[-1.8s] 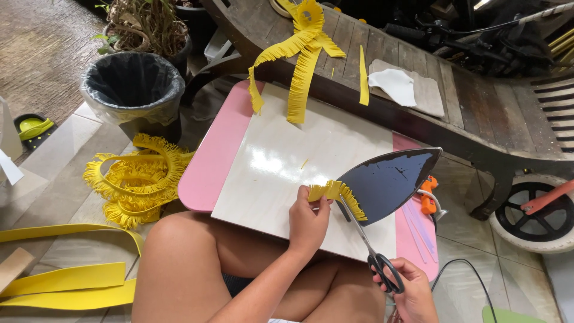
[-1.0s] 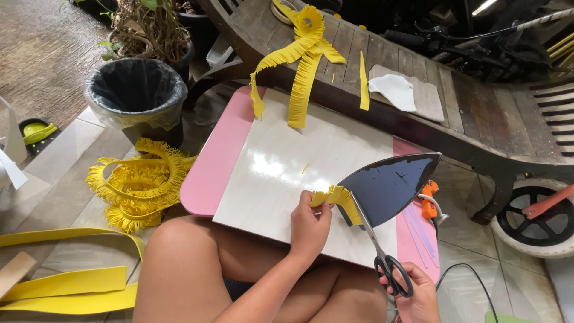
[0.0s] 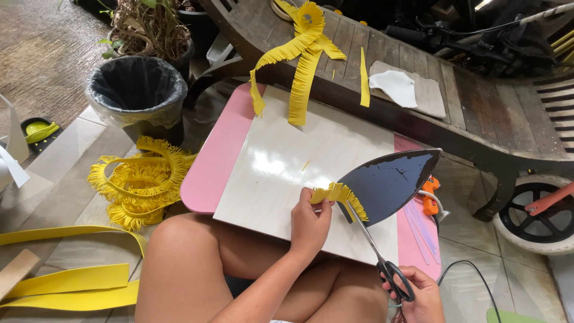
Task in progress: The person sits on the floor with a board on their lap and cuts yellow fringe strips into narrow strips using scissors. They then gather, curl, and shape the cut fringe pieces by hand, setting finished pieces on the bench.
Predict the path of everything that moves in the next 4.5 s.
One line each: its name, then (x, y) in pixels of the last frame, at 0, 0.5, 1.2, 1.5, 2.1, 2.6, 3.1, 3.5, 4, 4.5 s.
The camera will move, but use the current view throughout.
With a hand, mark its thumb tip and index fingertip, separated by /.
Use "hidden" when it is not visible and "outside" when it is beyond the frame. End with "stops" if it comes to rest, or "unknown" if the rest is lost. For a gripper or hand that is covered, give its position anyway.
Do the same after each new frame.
black-handled scissors: (380, 258) (384, 255) (374, 258) (375, 253) (377, 249) (374, 255) (376, 247) stops
right hand: (397, 277)/(395, 275) (402, 275)/(398, 273) (392, 278)/(389, 275) (392, 270)/(387, 269) (395, 268)/(391, 266) (391, 275)/(389, 271) (392, 266)/(388, 263) (397, 266)/(391, 265) (399, 263)/(391, 258) (401, 262)/(391, 258)

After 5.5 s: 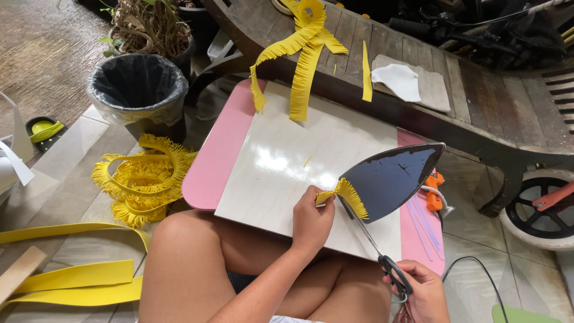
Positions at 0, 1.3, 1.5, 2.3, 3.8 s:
black-handled scissors: (379, 255) (418, 241) (416, 238) (413, 235) (413, 235)
short yellow fringed foam strip: (344, 188) (341, 214) (355, 226) (358, 237) (273, 187)
left hand: (332, 200)/(325, 202) (325, 211)/(324, 205) (337, 224)/(334, 217) (368, 280)/(358, 266) (266, 195)/(266, 210)
right hand: (397, 272)/(393, 268) (420, 258)/(426, 259) (420, 256)/(426, 258) (374, 255)/(356, 254) (305, 210)/(290, 226)

